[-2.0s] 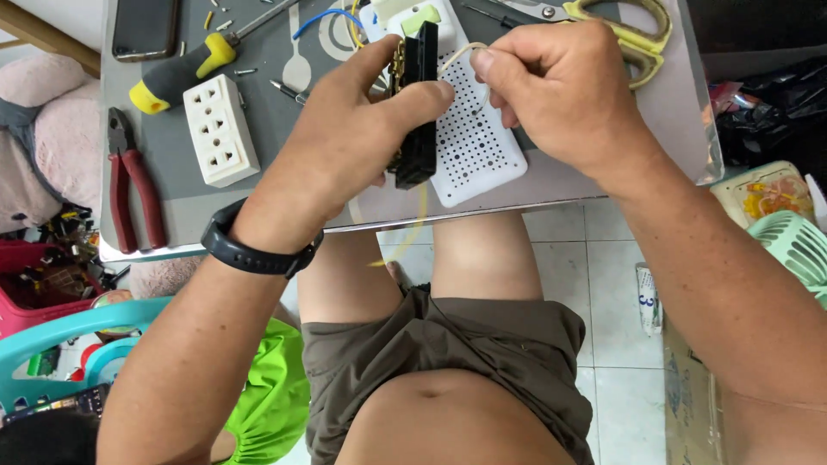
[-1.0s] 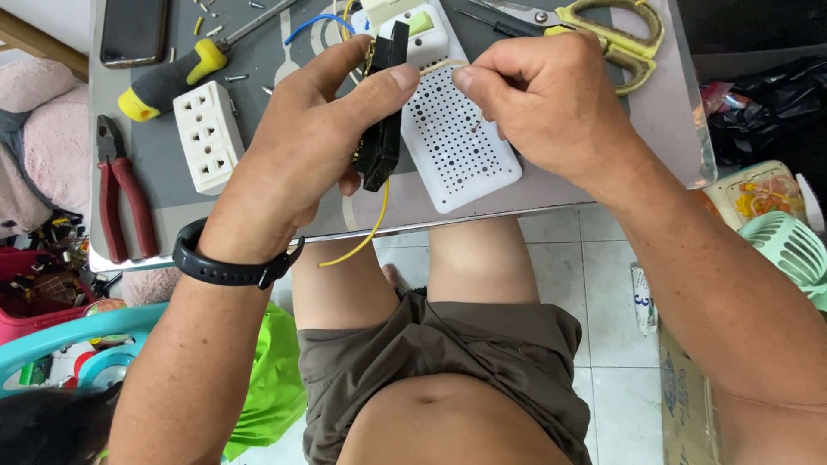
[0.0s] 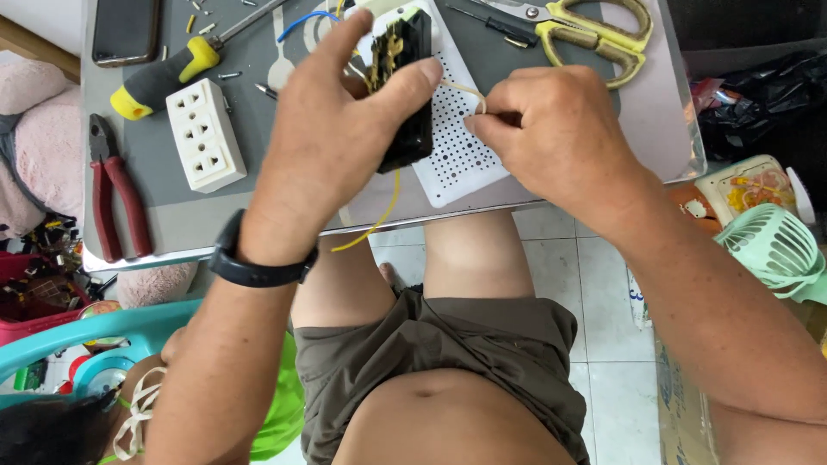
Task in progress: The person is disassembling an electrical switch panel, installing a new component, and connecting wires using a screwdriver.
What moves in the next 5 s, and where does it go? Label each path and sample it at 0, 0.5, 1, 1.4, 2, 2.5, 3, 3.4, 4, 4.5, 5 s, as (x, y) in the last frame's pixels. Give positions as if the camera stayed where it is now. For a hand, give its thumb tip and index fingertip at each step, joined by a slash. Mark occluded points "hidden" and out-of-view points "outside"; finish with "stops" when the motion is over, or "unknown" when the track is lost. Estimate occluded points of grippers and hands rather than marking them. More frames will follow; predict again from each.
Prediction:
black socket base with brass contacts: (403, 90) (431, 100) (448, 87) (480, 54) (461, 53) (510, 35) (478, 37) (473, 57) (492, 73) (524, 76) (546, 80)
yellow wire: (382, 220) (461, 225) (507, 237) (514, 180) (496, 177) (413, 141) (466, 129) (429, 122) (400, 95) (444, 103) (464, 92)
white wire: (468, 90) (482, 91) hidden hidden hidden (486, 111) hidden hidden hidden (484, 121) (494, 118)
left hand: (429, 69)/(374, 22) (417, 142)/(377, 89) (439, 81)/(417, 92) (489, 168)/(473, 181) (473, 157)/(478, 171) (407, 117)/(410, 122) (496, 170)/(505, 169) (446, 160)/(458, 174) (384, 120)/(396, 106) (423, 133)/(410, 148) (430, 122)/(389, 143)
right hand: (468, 118)/(489, 122) (475, 107)/(509, 142) (454, 169)/(496, 63) (468, 122)/(487, 48) (444, 106)/(466, 15) (496, 70)/(497, 12) (487, 108)/(513, 15) (477, 142)/(521, 35) (492, 146)/(543, 49) (514, 143)/(564, 53) (526, 152)/(594, 59)

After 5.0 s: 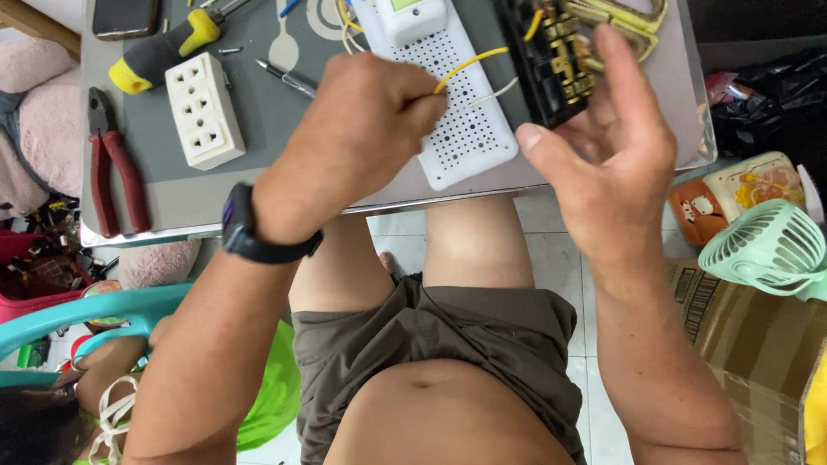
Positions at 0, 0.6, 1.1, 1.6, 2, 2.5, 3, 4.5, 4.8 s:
black socket base with brass contacts: (548, 54) (500, 48) (552, 45) (582, 86) (579, 103) (572, 115) (540, 118) (586, 167) (563, 132)
white perforated switch panel: (433, 65) (435, 51) (453, 12) (505, 14) (516, 51) (488, 58) (482, 62) (476, 71) (493, 67)
yellow wire: (463, 66) (435, 69) (501, 51) (535, 105) (526, 158) (511, 148) (502, 148) (446, 139) (447, 164)
white wire: (494, 94) (500, 93) (506, 91) (546, 108) (537, 126) (526, 134) (510, 126) (445, 164) hidden
left hand: (428, 98)/(385, 117) (436, 121)/(445, 90) (444, 102)/(456, 78) (505, 123)/outside (453, 131)/(483, 88) (433, 116)/(396, 132) (462, 89)/(470, 78) (379, 168)/(389, 159) (384, 163)/(392, 143)
right hand: (525, 130)/(599, 33) (478, 127)/(537, 41) (519, 126)/(579, 34) (555, 160)/(595, 72) (566, 163)/(603, 91) (577, 163)/(597, 91) (556, 166)/(577, 109) (556, 124)/(571, 131) (537, 160)/(544, 163)

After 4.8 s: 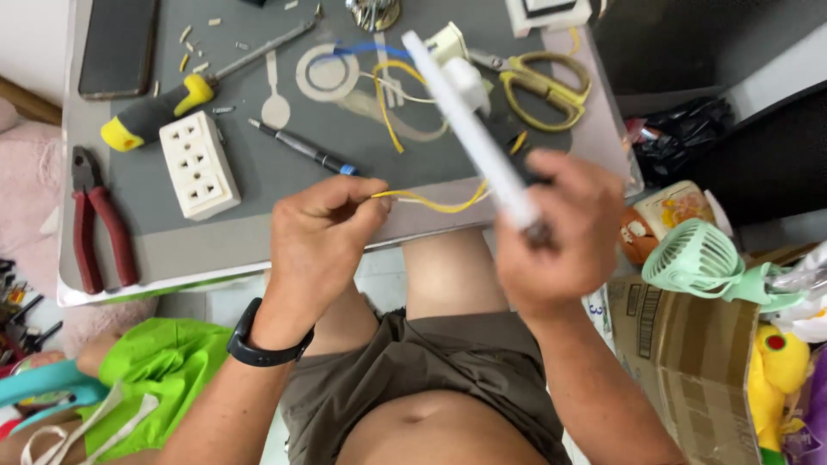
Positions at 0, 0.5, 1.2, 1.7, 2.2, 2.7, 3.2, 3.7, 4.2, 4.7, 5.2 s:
black socket base with brass contacts: (527, 174) (421, 151) (320, 115) (445, 84) (484, 112) (363, 162) (350, 155) (350, 148) (360, 144) (350, 138) (354, 152)
white perforated switch panel: (468, 127) (411, 100) (320, 44) (442, 5) (480, 35) (361, 118) (346, 127) stops
precision screwdriver with blue cap: (304, 147) (304, 147) (304, 147) (304, 147) (195, 59) (224, 72) stops
yellow wire: (433, 204) hidden hidden hidden hidden hidden (399, 134) stops
left hand: (377, 207)/(384, 189) (408, 144)/(403, 104) (308, 176)/(227, 33) (387, 196)/(316, 73) (291, 88)/(296, 92) (362, 218)/(316, 101) (377, 224)/(325, 113) (372, 209)/(320, 112) (376, 198)/(335, 111) (366, 194)/(323, 104) (374, 209)/(328, 118)
right hand: (509, 197)/(516, 199) (392, 218)/(392, 229) (355, 143)/(334, 89) (467, 124)/(452, 36) (507, 131)/(495, 56) (381, 176)/(372, 121) (388, 212)/(401, 143) (393, 203)/(403, 182) (377, 114)/(360, 64) (360, 92)/(336, 59) (358, 106)/(344, 83)

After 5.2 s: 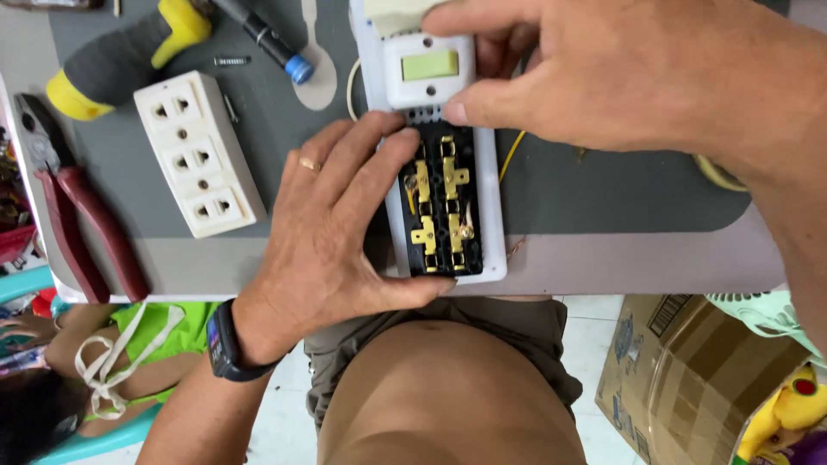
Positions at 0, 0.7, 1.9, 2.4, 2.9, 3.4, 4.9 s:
black socket base with brass contacts: (439, 199) (445, 192) (430, 194) (432, 181) (417, 169) (420, 178) (381, 212)
left hand: (454, 285)/(407, 135) (457, 284)/(406, 132) (426, 277)/(392, 121) (432, 264)/(395, 114) (425, 264)/(371, 100) (401, 239)/(361, 115) (378, 274)/(348, 151)
right hand: (455, 106)/(433, 34) (445, 143)/(495, 105) (475, 95)/(493, 94) (484, 100)/(496, 88) (503, 101)/outside (453, 269)/(461, 119) (225, 44)/(214, 49)

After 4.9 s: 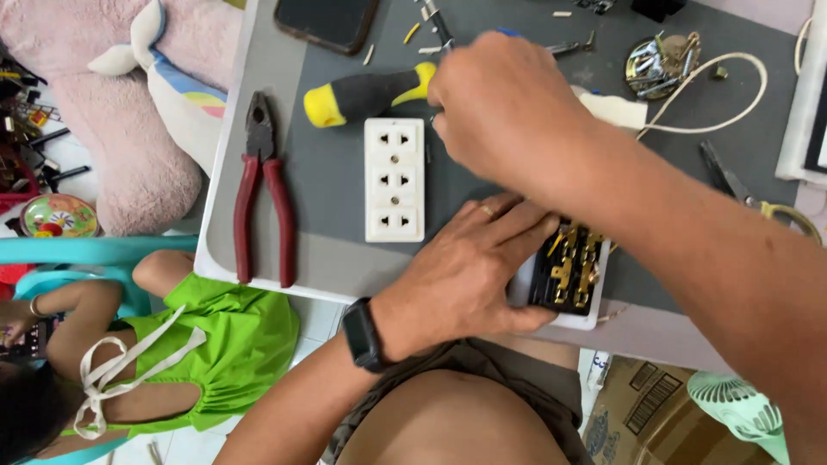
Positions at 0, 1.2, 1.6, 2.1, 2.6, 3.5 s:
black socket base with brass contacts: (571, 265) (598, 255) (596, 245) (597, 242) (598, 247) (596, 258)
silver screw: hidden (616, 323) (620, 311) (610, 309) (610, 293) (599, 299)
left hand: (547, 312)/(557, 216) (570, 315)/(588, 223) (575, 308)/(582, 215) (581, 305)/(574, 215) (592, 308)/(601, 230) (586, 328)/(589, 239)
right hand: (473, 121)/(482, 125) (636, 311)/(654, 313) (635, 302)/(647, 301) (621, 298)/(631, 298) (641, 292)/(641, 286) (644, 305)/(634, 292)

